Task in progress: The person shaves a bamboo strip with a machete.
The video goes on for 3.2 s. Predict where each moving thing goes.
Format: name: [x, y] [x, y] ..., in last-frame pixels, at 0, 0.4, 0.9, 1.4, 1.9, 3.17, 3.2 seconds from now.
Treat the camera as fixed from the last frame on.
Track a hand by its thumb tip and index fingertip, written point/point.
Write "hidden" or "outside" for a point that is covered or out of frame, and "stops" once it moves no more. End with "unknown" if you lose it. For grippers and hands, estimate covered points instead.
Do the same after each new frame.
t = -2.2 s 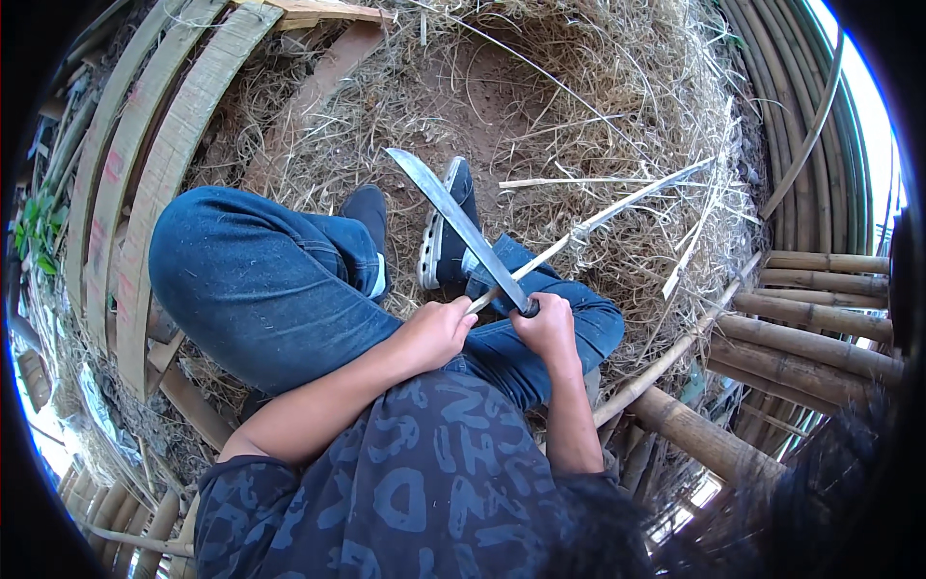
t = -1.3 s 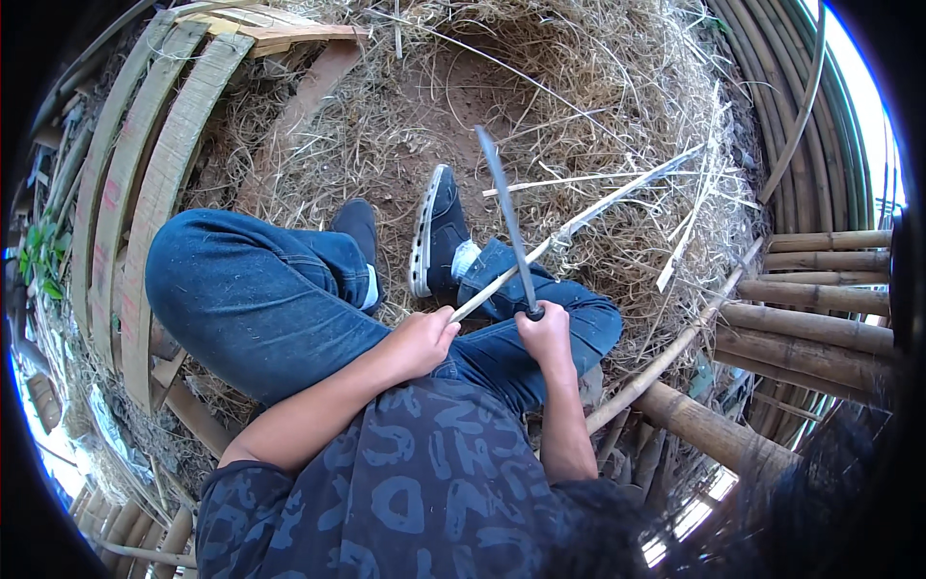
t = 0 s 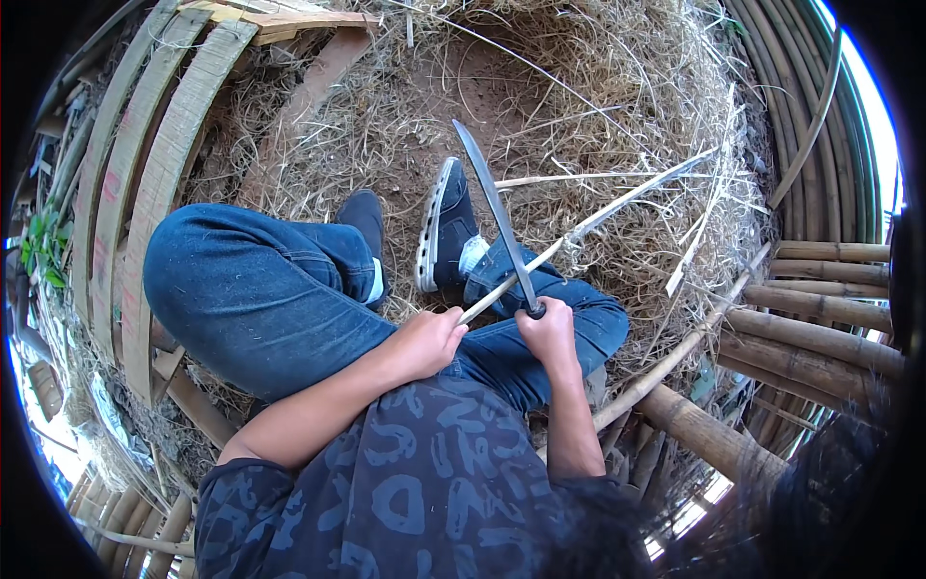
steel machete with black handle: [502, 217] [506, 218] [504, 214] [492, 219] [510, 219] [472, 220] [465, 220]
left hand: [466, 327]/[454, 327] [466, 325]/[454, 325] [466, 324]/[454, 325] [467, 326]/[456, 327] [468, 326]/[458, 327] [446, 309]/[449, 296] [446, 306]/[448, 293]
right hand: [521, 310]/[528, 313] [522, 311]/[529, 315] [519, 308]/[528, 311] [515, 312]/[523, 314] [526, 313]/[535, 317] [492, 313]/[507, 322] [485, 313]/[501, 322]

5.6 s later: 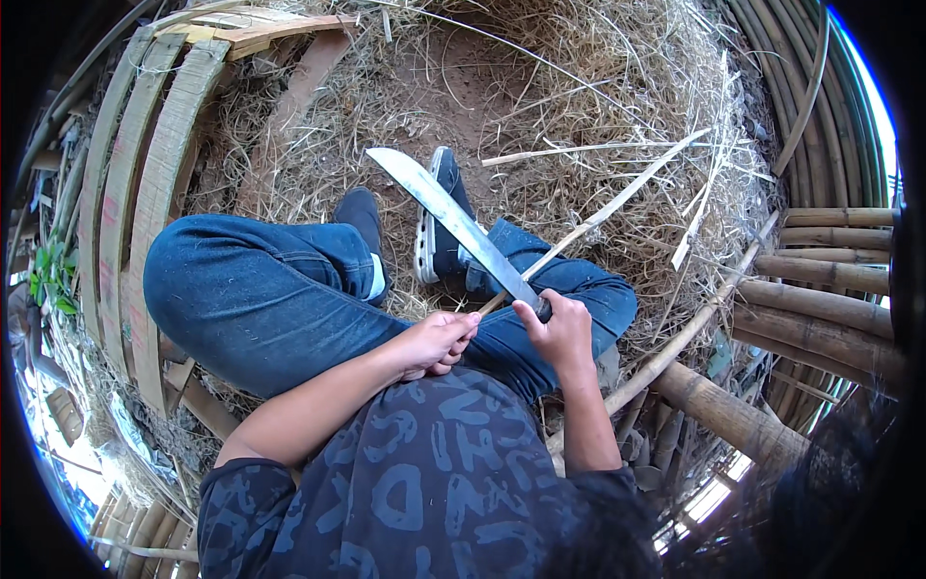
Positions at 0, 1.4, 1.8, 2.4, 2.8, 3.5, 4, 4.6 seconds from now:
steel machete with black handle: [463, 229] [537, 197] [521, 214] [560, 210] [509, 217] [405, 252] [412, 248] [555, 194]
left hand: [477, 314]/[465, 337] [481, 322]/[467, 342] [477, 324]/[464, 343] [477, 322]/[464, 341] [478, 318]/[469, 336] [463, 314]/[471, 310] [464, 317]/[476, 317] [476, 316]/[464, 335]
right hand: [513, 303]/[541, 308] [550, 285]/[572, 297] [549, 291]/[575, 297] [588, 273]/[606, 287] [533, 302]/[550, 306] [468, 321]/[494, 308] [469, 322]/[494, 309] [555, 275]/[567, 287]

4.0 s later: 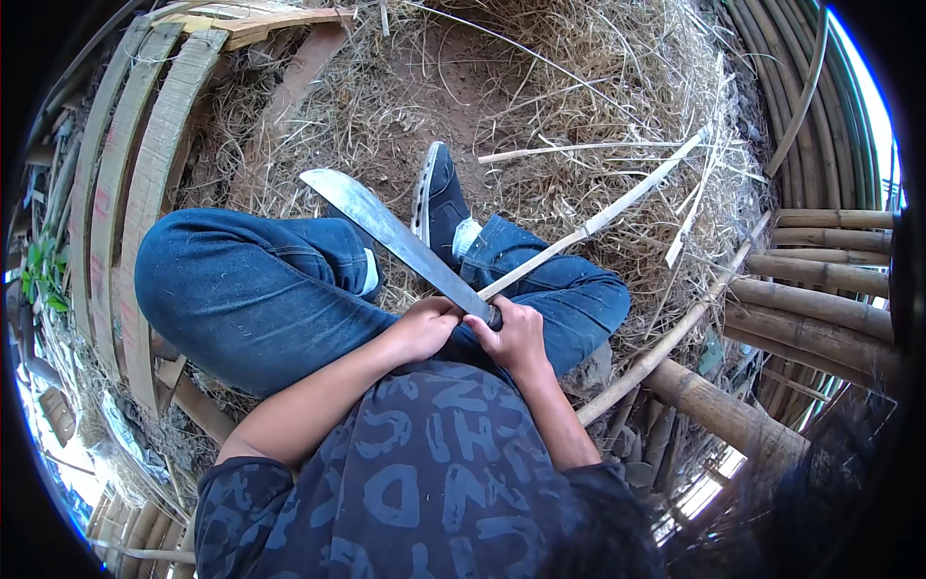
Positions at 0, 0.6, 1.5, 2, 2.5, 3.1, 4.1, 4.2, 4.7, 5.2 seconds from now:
steel machete with black handle: [405, 243] [549, 190] [455, 217] [553, 189] [428, 241] [546, 190] [416, 238] [417, 239] [477, 215] [427, 237]
left hand: [458, 312]/[469, 312] [470, 311]/[458, 331] [466, 309]/[462, 323] [471, 312]/[460, 334] [470, 306]/[469, 317] [473, 314]/[460, 332] [463, 317]/[460, 318] stops
right hand: [463, 318]/[487, 304] [549, 270]/[560, 282] [489, 300]/[505, 303] [549, 274]/[559, 284] [482, 306]/[512, 299] [537, 276]/[543, 290] [466, 313]/[485, 319] [463, 314]/[483, 321] [505, 289]/[524, 297] [473, 313]/[495, 316]

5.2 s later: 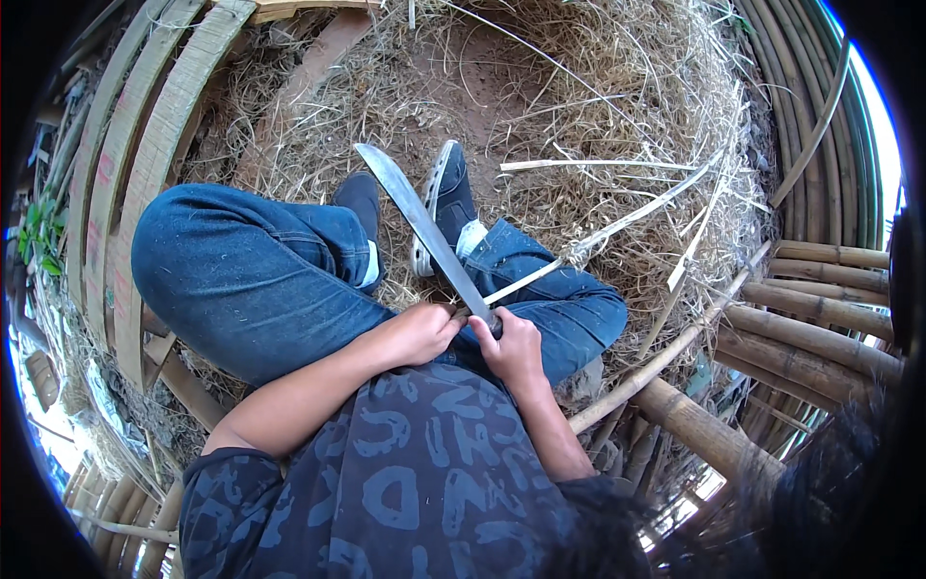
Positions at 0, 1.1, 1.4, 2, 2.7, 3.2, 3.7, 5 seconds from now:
steel machete with black handle: [433, 236] [508, 219] [483, 217] [543, 212] [561, 218] [417, 268] [487, 226] [505, 221]
left hand: [464, 318]/[454, 323] [473, 322]/[454, 336] [471, 322]/[450, 338] [473, 323]/[450, 336] [474, 326]/[450, 338] [468, 328]/[448, 336] [469, 328]/[450, 339] [464, 325]/[442, 340]
right hand: [472, 316]/[493, 321] [515, 305]/[533, 311] [517, 300]/[541, 313] [548, 291]/[565, 302] [555, 291]/[567, 305] [480, 327]/[511, 329] [491, 318]/[508, 322] [514, 302]/[524, 314]

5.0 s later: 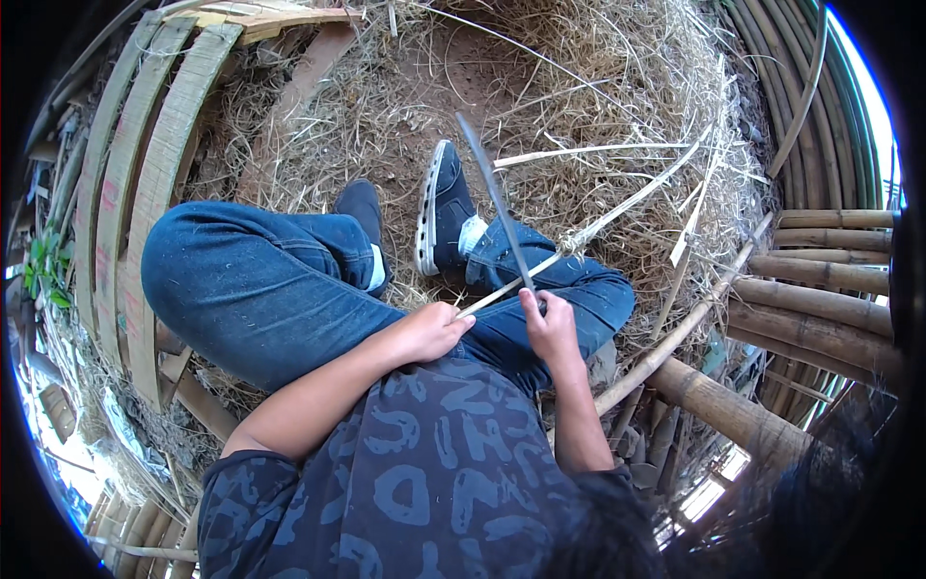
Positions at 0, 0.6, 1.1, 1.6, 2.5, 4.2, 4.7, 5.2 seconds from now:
steel machete with black handle: [503, 213] [422, 243] [430, 240] [437, 242] [475, 226] [484, 221] [478, 225] [510, 218]
right hand: [519, 291]/[531, 303] [472, 318]/[496, 321] [480, 314]/[503, 323] [481, 316]/[508, 322] [505, 299]/[528, 305] [515, 294]/[537, 300] [506, 299]/[527, 305] [537, 287]/[559, 291]

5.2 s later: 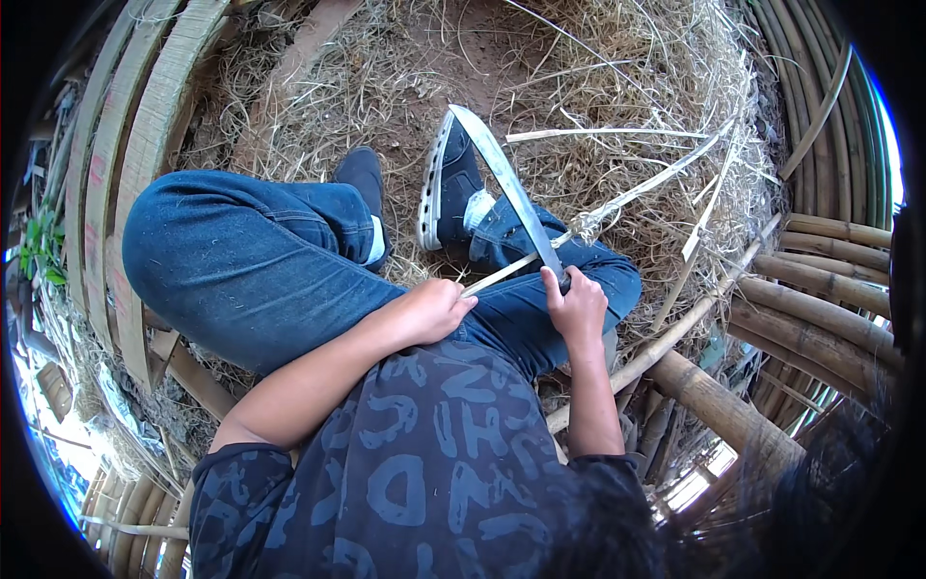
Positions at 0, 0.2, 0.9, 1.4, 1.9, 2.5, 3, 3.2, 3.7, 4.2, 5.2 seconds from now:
steel machete with black handle: [519, 195] [515, 195] [547, 185] [446, 206] [410, 217] [446, 187] [512, 167] [519, 166] [463, 179] [515, 173] [463, 183]
long pale bamboo strip: [590, 220] [589, 219] [593, 216] [589, 209] [587, 204] [581, 203] [581, 207] [583, 205] [580, 204] [579, 209] [567, 208]
left hand: [476, 299]/[453, 309] [475, 297]/[453, 308] [478, 298]/[454, 308] [471, 293]/[449, 309] [462, 287]/[450, 307] [455, 280]/[442, 302] [461, 283]/[443, 303] [460, 287]/[442, 304] [462, 283]/[446, 291] stops
right hand: [544, 269]/[566, 275] [542, 268]/[566, 272] [568, 257]/[589, 265] [488, 280]/[518, 290] [463, 293]/[489, 296] [483, 268]/[511, 283] [533, 241]/[556, 265] [537, 240]/[558, 264] [497, 253]/[524, 271] [527, 245]/[548, 267] [492, 259]/[518, 276]

